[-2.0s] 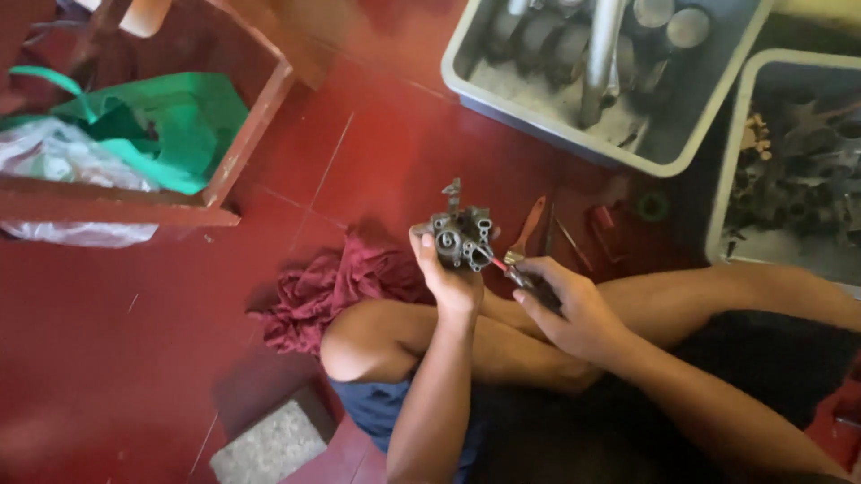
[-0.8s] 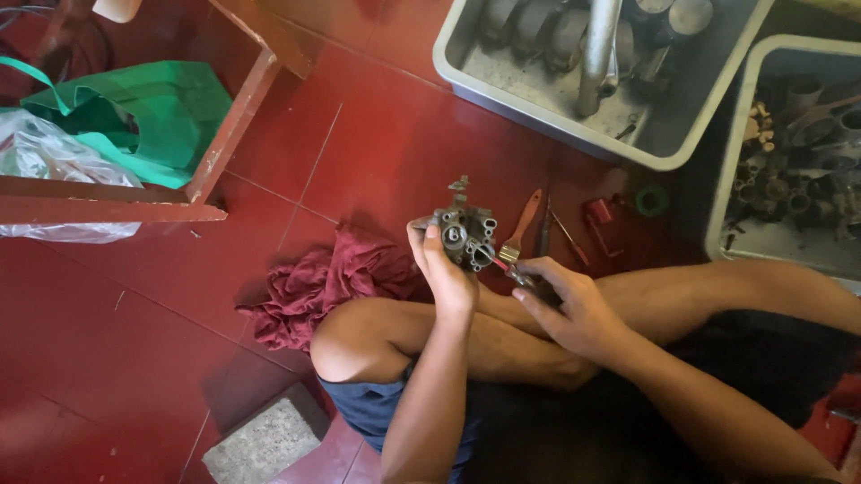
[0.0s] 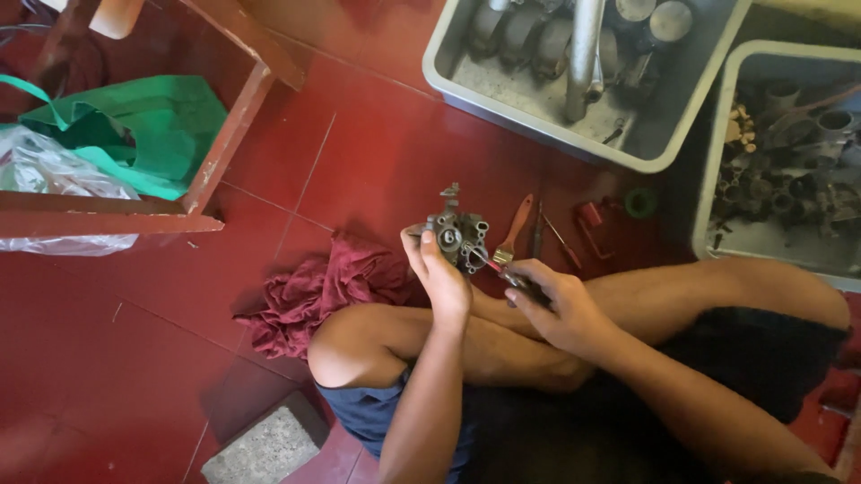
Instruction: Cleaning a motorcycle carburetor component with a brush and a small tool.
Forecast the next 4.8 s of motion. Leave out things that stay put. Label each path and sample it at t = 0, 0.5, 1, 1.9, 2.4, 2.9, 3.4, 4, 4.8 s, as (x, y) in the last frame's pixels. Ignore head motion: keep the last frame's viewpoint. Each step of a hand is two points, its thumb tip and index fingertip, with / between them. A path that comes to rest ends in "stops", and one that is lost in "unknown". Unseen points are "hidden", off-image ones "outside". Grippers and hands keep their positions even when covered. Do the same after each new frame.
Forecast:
grey metal carburetor body: (457, 239) (463, 237) (466, 238) (483, 267) (491, 256) (467, 246) (470, 245) (474, 253) (490, 258)
screwdriver with dark handle and red shaft: (517, 281) (515, 280) (522, 275) (538, 278) (568, 256) (518, 289) (516, 293) (537, 277) (566, 261)
left hand: (426, 230)/(433, 234) (431, 227)/(441, 230) (432, 226)/(445, 231) (472, 234)/(479, 245) (462, 222)/(479, 227) (432, 261)/(434, 248) (443, 256)/(440, 244) (443, 234)/(460, 241) (471, 220)/(428, 239)
right hand: (507, 297)/(500, 277) (507, 294)/(501, 271) (514, 290)/(504, 267) (539, 290)/(526, 281) (568, 284)/(550, 251) (506, 305)/(501, 267) (508, 305)/(500, 276) (535, 291)/(516, 275) (560, 286)/(544, 260)

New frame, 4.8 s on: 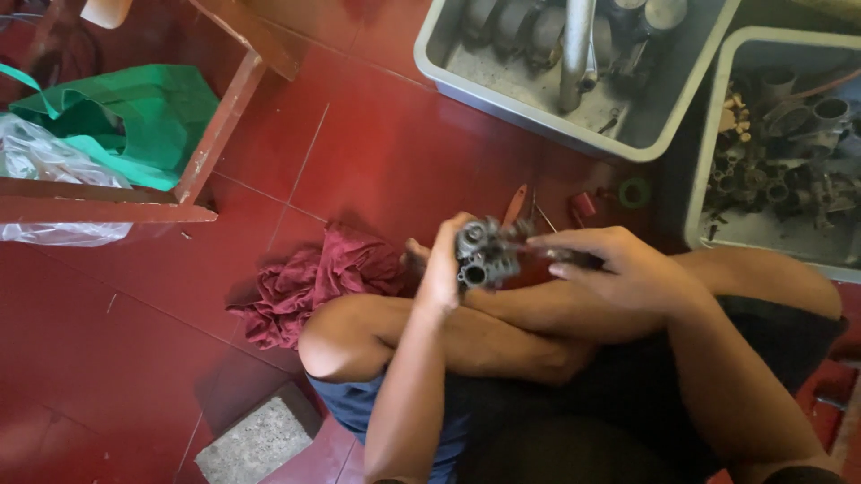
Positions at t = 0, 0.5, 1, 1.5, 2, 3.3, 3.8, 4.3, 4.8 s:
grey metal carburetor body: (484, 251) (467, 234) (460, 234) (466, 237) (495, 275) (469, 227) (466, 225) (467, 230) (505, 260)
screwdriver with dark handle and red shaft: (558, 254) (512, 279) (512, 281) (529, 272) (557, 275) (517, 276) (517, 271) (530, 267) (574, 261)
left hand: (464, 213)/(422, 233) (438, 251)/(433, 240) (434, 253)/(428, 243) (435, 239)/(440, 232) (476, 229)/(450, 240) (439, 235)/(444, 227) (440, 236)/(441, 223) (433, 230)/(442, 222) (490, 223)/(500, 233)
right hand: (551, 278)/(536, 253) (509, 293)/(500, 258) (512, 296)/(499, 263) (520, 287)/(509, 262) (564, 287)/(538, 279) (509, 285)/(498, 261) (517, 280)/(504, 257) (522, 280)/(508, 254) (569, 268)/(550, 260)

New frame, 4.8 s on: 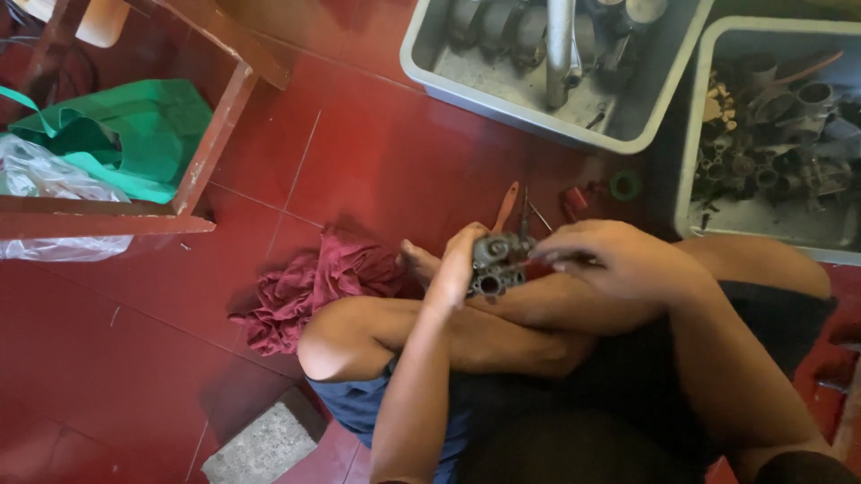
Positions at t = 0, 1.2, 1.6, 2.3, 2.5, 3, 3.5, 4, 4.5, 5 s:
grey metal carburetor body: (496, 262) (483, 249) (485, 245) (481, 239) stops
screwdriver with dark handle and red shaft: (562, 259) (526, 285) (529, 273) (540, 259) (536, 267) (542, 270) (534, 266) stops
left hand: (479, 226)/(490, 236) (445, 229)/(458, 231) (460, 237)/(466, 235) (471, 243)/(464, 238) (465, 242)/(463, 238) (458, 235)/(465, 236) (463, 229)/(464, 232) (457, 231)/(461, 235) (457, 227)/(464, 231) (460, 227)/(467, 230)
right hand: (557, 267)/(539, 260) (509, 263)/(500, 252) (510, 263)/(512, 255) (512, 254)/(515, 249) (514, 251)/(514, 244) (513, 254)/(514, 247) (513, 252)/(512, 242) (512, 256)/(516, 245) (520, 260)/(500, 244) (508, 253)/(508, 244)

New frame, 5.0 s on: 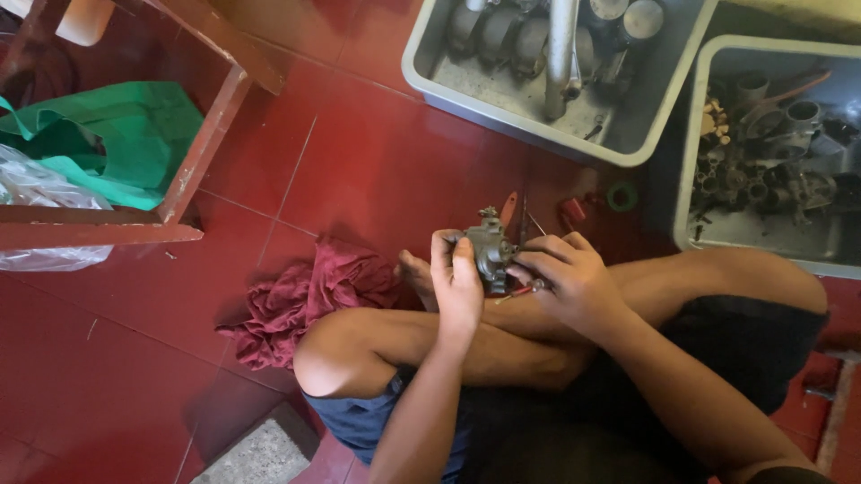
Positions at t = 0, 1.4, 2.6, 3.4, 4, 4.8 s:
grey metal carburetor body: (487, 251) (485, 250) (465, 250) (459, 249) (454, 218) (459, 212)
screwdriver with dark handle and red shaft: (537, 285) (544, 286) (580, 264) (594, 258) (595, 252) (711, 437)
small brass jet tube: (518, 250) (516, 250) (524, 252) (531, 248) (537, 264) (616, 445)
left hand: (462, 239)/(469, 243) (455, 240)/(463, 244) (431, 218)/(415, 224) (425, 228)/(442, 223) (471, 198)/(444, 203) (461, 203)/(444, 205)
right hand: (513, 269)/(513, 260) (512, 276)/(519, 257) (541, 259)/(542, 250) (552, 257)/(554, 245) (552, 258)/(537, 247) outside/(652, 477)

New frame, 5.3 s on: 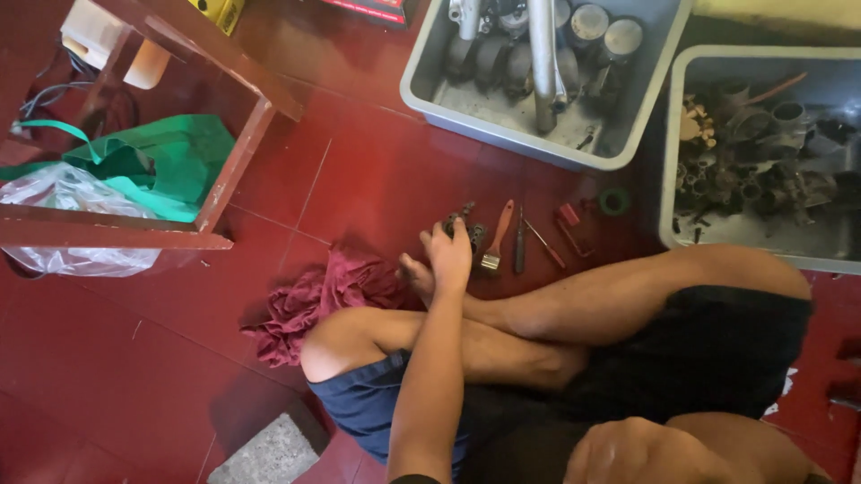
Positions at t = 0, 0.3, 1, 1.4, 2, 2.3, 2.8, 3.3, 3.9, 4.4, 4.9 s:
screwdriver with dark handle and red shaft: (614, 351) (604, 329) (588, 291) (569, 283) (642, 417) (644, 427) (563, 285) (553, 275) (520, 248) (525, 252) (530, 256)
small brass jet tube: (537, 354) (531, 328) (521, 285) (519, 290) (515, 288) (513, 286) (509, 284) (508, 270) (451, 240) (473, 239) (528, 238)
left hand: (461, 219)/(447, 222) (465, 221)/(442, 210) (520, 290)/(515, 281) (527, 295)/(518, 284) (560, 455)/(565, 447) (534, 458)/(540, 448) (506, 290)/(498, 283) (511, 276)/(504, 269) (440, 238)/(454, 236) (475, 246)/(473, 245) (472, 239)/(448, 227)
right hand: outside/(591, 472) (563, 457)/(588, 443) (535, 304)/(531, 279) (530, 294)/(522, 276) (595, 416)/(587, 423) (588, 416)/(577, 416) (521, 289)/(516, 281) (517, 276)/(516, 272) (519, 261)/(520, 242) (512, 263)/(509, 240) (541, 248)/(540, 234)

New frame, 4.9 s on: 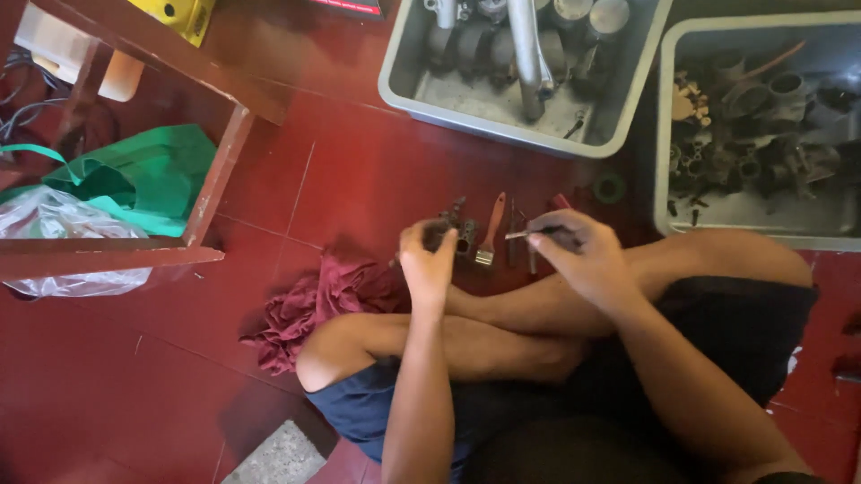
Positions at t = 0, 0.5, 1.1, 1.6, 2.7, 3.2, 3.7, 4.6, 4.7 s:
grey metal carburetor body: (453, 231) (455, 230) (473, 281) (472, 287) (483, 288) stops
small brass jet tube: (522, 234) (531, 235) (527, 281) (504, 308) (490, 303) (488, 299) hidden hidden hidden
left hand: (465, 236)/(441, 225) (471, 246)/(436, 218) (494, 291)/(443, 255) (499, 292)/(442, 270) (510, 292)/(463, 269) (503, 290)/(466, 268) (507, 295)/(469, 268) stops
right hand: (535, 244)/(534, 229) (539, 244)/(544, 229) (528, 296)/(543, 271) (510, 310)/(511, 305) (498, 308)/(494, 302) (497, 306)/(488, 297) (497, 299)/(489, 291) (498, 302)/(501, 289) (499, 303)/(501, 287)

